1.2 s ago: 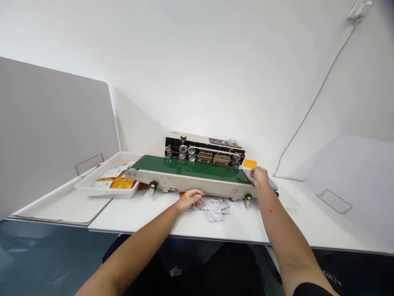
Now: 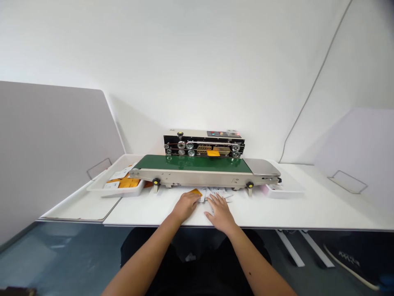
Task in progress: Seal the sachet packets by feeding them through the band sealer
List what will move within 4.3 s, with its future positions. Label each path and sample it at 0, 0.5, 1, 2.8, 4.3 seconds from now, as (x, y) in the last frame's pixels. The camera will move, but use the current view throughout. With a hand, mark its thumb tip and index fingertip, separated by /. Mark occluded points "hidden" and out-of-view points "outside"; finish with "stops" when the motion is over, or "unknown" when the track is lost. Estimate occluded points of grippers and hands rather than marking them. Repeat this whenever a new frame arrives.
orange sachet: (196, 193) (197, 198) (209, 211) (240, 155) (203, 152)
left hand: (197, 203)/(203, 199) (195, 196)/(198, 195) (203, 209)/(207, 202) (196, 202)/(193, 202) (195, 197)/(197, 197)
right hand: (206, 212)/(206, 198) (208, 212)/(208, 198) (215, 205)/(211, 204) (243, 153)/(247, 154) (210, 199)/(205, 194)

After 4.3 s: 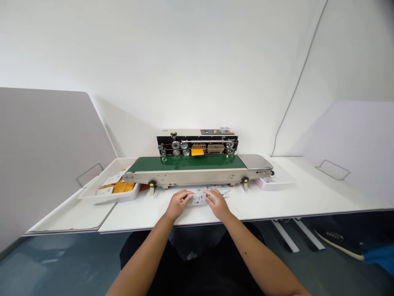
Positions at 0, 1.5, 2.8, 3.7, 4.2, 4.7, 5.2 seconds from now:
white sachet: (198, 199) (236, 150) (201, 151) (201, 151) (201, 151) (201, 151) hidden
left hand: (192, 195)/(194, 195) (193, 199)/(193, 199) (198, 205)/(201, 196) (193, 197)/(191, 193) (194, 197)/(192, 197) (201, 213)/(202, 193) (201, 207)/(200, 206)
right hand: (207, 197)/(202, 192) (238, 153)/(239, 152) (207, 208)/(204, 197) (207, 196)/(207, 190) (206, 178)/(204, 177) (202, 198)/(197, 188) (204, 199)/(201, 191)

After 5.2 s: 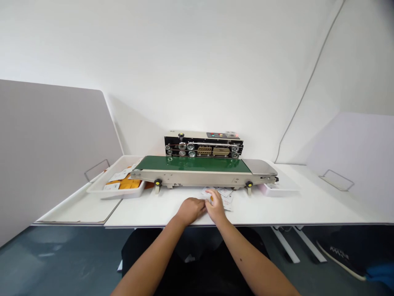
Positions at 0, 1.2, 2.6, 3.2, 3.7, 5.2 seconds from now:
white sachet: (207, 200) hidden (212, 153) (212, 153) (212, 153) hidden
white sachet: hidden hidden (200, 218) (207, 200) (204, 208) (156, 161)
left hand: (206, 208)/(204, 207) (199, 201)/(203, 195) (198, 199)/(200, 197) (199, 199)/(199, 194) (199, 200)/(195, 196) (199, 200)/(199, 196)

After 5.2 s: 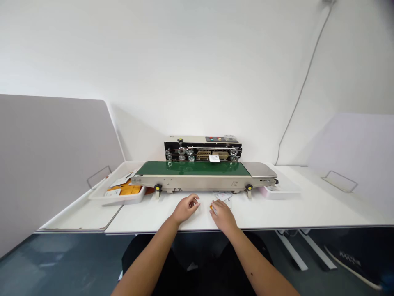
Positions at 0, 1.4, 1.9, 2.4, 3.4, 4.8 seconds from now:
white sachet: hidden (202, 210) (202, 210) (202, 210) (205, 217) (215, 159)
right hand: (212, 211)/(209, 205) (214, 225)/(210, 217) unknown

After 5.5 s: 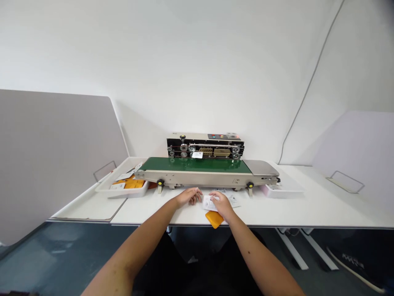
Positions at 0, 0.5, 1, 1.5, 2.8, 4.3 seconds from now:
white sachet: (210, 203) (203, 203) (213, 182) (233, 157) (198, 156) (198, 156)
orange sachet: (214, 219) (214, 219) (214, 219) (214, 219) (214, 219) (197, 196)
right hand: (211, 198)/(209, 195) (205, 196)/(205, 196) (217, 182)/(216, 181) (234, 159)/(236, 159) (228, 212)/(230, 203) (204, 195)/(205, 194)

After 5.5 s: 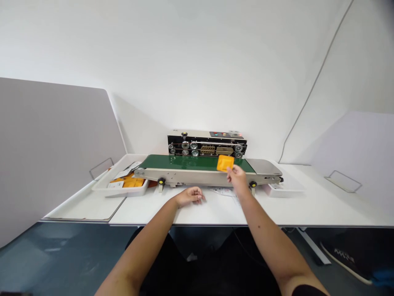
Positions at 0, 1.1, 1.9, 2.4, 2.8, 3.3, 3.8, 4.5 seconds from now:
orange sachet: (225, 164) (201, 159) (201, 159) (201, 159) (201, 159) (201, 159) (201, 159) hidden
white sachet: hidden (237, 196) (229, 217) (205, 200) (201, 202) (200, 204) (248, 151) hidden
right hand: (228, 168)/(227, 169) (237, 194)/(234, 190) (232, 217)/(226, 214) (206, 197)/(207, 194) (207, 199)/(209, 197) (205, 201)/(204, 198) (251, 158)/(252, 156) unknown

